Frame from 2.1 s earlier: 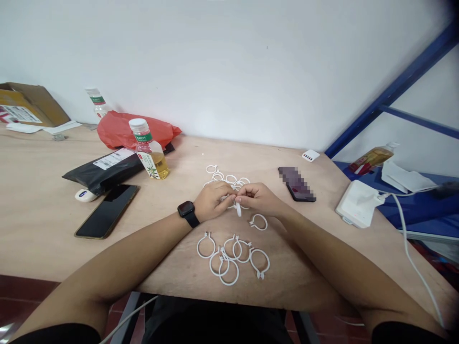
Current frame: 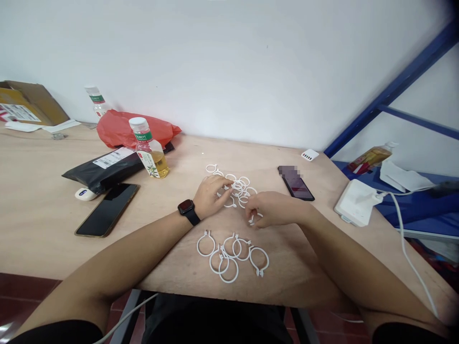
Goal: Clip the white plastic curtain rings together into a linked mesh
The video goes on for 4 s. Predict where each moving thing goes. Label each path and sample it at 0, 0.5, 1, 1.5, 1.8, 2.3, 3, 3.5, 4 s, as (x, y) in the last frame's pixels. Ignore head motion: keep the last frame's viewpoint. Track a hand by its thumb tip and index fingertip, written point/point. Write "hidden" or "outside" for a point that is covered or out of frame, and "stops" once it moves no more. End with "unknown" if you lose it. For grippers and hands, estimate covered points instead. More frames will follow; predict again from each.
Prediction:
white plastic curtain ring: (255, 219) (240, 200) (236, 200) (233, 190) hidden hidden hidden hidden hidden
white plastic curtain ring: (206, 246) (206, 246) (206, 246) (206, 246) (206, 246) (216, 216) (231, 198) (234, 197) (240, 184)
left hand: (233, 190)/(234, 185) (237, 198)/(238, 192) (235, 198)/(236, 196) (231, 190)/(233, 186) (225, 184)/(228, 182) (227, 187)/(230, 185) (235, 194)/(234, 192) (234, 194)/(234, 194) (238, 216)/(234, 212)
right hand: (258, 224)/(251, 221) (238, 194)/(238, 194) (236, 197)/(236, 199) (236, 194)/(234, 193) (220, 227)/(207, 231) (225, 215)/(223, 216) (236, 192)/(235, 190) (235, 192)/(235, 194) (243, 184)/(243, 182)

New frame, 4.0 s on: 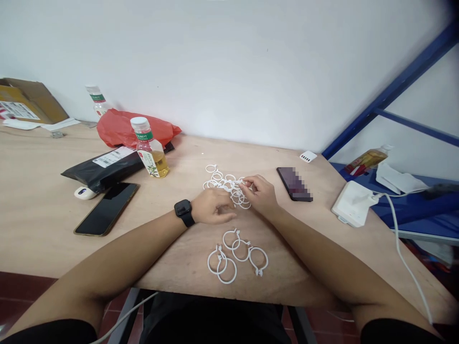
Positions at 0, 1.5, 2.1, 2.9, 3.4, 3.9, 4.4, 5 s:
white plastic curtain ring: (231, 240) (234, 195) (238, 184) hidden hidden hidden hidden hidden
white plastic curtain ring: (240, 250) (240, 250) (240, 250) (237, 222) (235, 196) (234, 197) (236, 190) hidden
left hand: (238, 215)/(233, 211) (234, 196)/(235, 195) (238, 207)/(239, 206) (235, 215)/(237, 217) (231, 193)/(234, 192) (234, 195)/(236, 193) (231, 191)/(235, 186) (228, 185)/(229, 179)
right hand: (242, 184)/(243, 182) (235, 193)/(233, 193) (241, 187)/(238, 188) (239, 188)/(236, 189) (239, 193)/(236, 192) (237, 194)/(235, 194) (239, 190)/(237, 191) (226, 245)/(215, 248)

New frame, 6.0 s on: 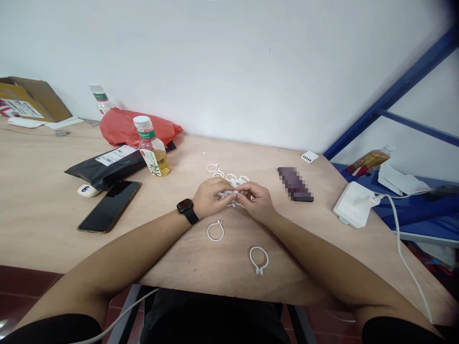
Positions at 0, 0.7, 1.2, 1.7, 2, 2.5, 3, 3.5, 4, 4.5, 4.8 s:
white plastic curtain ring: (215, 231) (215, 231) (215, 231) (226, 208) (234, 197) (234, 195) (239, 184) hidden hidden hidden hidden
white plastic curtain ring: (259, 257) (259, 257) (259, 257) (259, 257) (259, 257) (259, 257) (259, 257) (254, 242) (234, 191) (236, 194) (237, 196)
left hand: (237, 195)/(235, 191) (234, 192)/(236, 192) (228, 183)/(229, 177) (231, 187)/(232, 186) (237, 193)/(234, 192) (235, 191)/(234, 191) (234, 190)/(235, 182) (253, 252)/(254, 250) (234, 191)/(231, 192) (238, 199)/(235, 198) (238, 196)/(235, 194)
right hand: (236, 193)/(236, 191) (235, 192)/(237, 193) (232, 204)/(225, 202) (229, 205)/(230, 206) (236, 191)/(235, 188) (235, 191)/(235, 189) (242, 186)/(240, 186) (240, 185)/(237, 184) (240, 188)/(237, 185) (238, 191)/(236, 191) (240, 193)/(239, 195)

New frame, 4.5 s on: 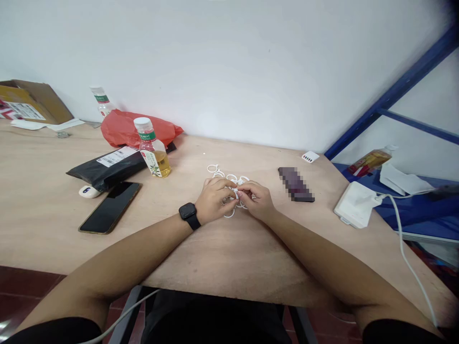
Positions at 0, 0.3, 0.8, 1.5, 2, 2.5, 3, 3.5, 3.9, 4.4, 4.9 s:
pile of white curtain rings: (232, 192) (232, 192) (232, 192) (231, 194) (228, 200) (229, 205) (229, 217) (231, 220) (232, 225) stops
white plastic curtain ring: hidden hidden hidden (232, 177) (232, 177) (232, 177) (232, 177) (238, 182) (237, 188) (235, 191) (236, 193)
left hand: (238, 200)/(235, 198) (238, 197)/(235, 194) (236, 195)/(235, 194) (234, 193)/(226, 172) (230, 190)/(225, 177) (231, 194)/(230, 184) (230, 188)/(229, 194) (234, 193)/(235, 198) (237, 197)/(235, 204) (234, 194)/(233, 195) (231, 195)/(235, 191)
right hand: (238, 191)/(236, 191) (240, 194)/(239, 195) (239, 193)/(237, 196) (234, 189)/(236, 174) (230, 196)/(230, 181) (227, 201)/(226, 188) (229, 200)/(230, 187) (234, 191)/(231, 191) (234, 194)/(235, 193) (236, 197)/(234, 197) (234, 198)/(232, 191)

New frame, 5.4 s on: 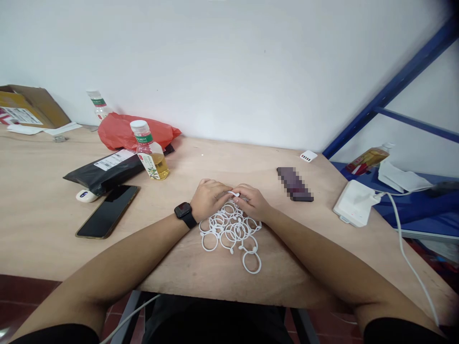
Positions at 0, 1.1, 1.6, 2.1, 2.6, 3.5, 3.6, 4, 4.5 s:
white plastic curtain ring: (234, 193) (237, 186) (238, 180) stops
white plastic curtain ring: hidden hidden (226, 208) (229, 199) (231, 194) (236, 196) (236, 195) (238, 183) (246, 171)
left hand: (232, 194)/(233, 192) (227, 188)/(228, 181) (233, 209)/(236, 208) (228, 197)/(229, 198) (227, 191)/(232, 192) (235, 200)/(231, 200) (236, 200)/(231, 200) (231, 194)/(233, 187) (228, 203)/(227, 202)
right hand: (234, 198)/(228, 197) (243, 187)/(236, 186) (249, 186)/(239, 180) (244, 193)/(234, 190) (235, 197)/(229, 193) (242, 197)/(236, 200) (243, 196)/(237, 200) (246, 184)/(239, 180) (243, 184)/(237, 182)

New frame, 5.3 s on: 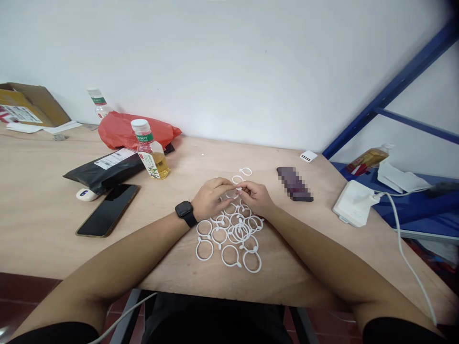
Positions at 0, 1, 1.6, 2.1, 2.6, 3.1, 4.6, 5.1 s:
white plastic curtain ring: (232, 192) (237, 195) (243, 172) (233, 179) stops
white plastic curtain ring: hidden hidden (217, 200) (224, 191) (229, 190) (232, 190) (244, 177) (241, 180)
white plastic curtain ring: hidden hidden hidden (217, 203) (217, 203) (217, 203) (219, 199) (226, 195)
left hand: (234, 198)/(239, 189) (235, 200)/(232, 200) (218, 198)/(221, 195) (223, 187)/(223, 189) (225, 189)/(226, 190) (231, 191)/(230, 194) (220, 194)/(219, 197) (226, 191)/(226, 191)
right hand: (238, 191)/(235, 188) (245, 193)/(237, 195) (245, 182)/(240, 173) (237, 192)/(232, 185) (235, 195)/(231, 191) (239, 191)/(231, 185) (249, 182)/(245, 173) (237, 190)/(234, 181)

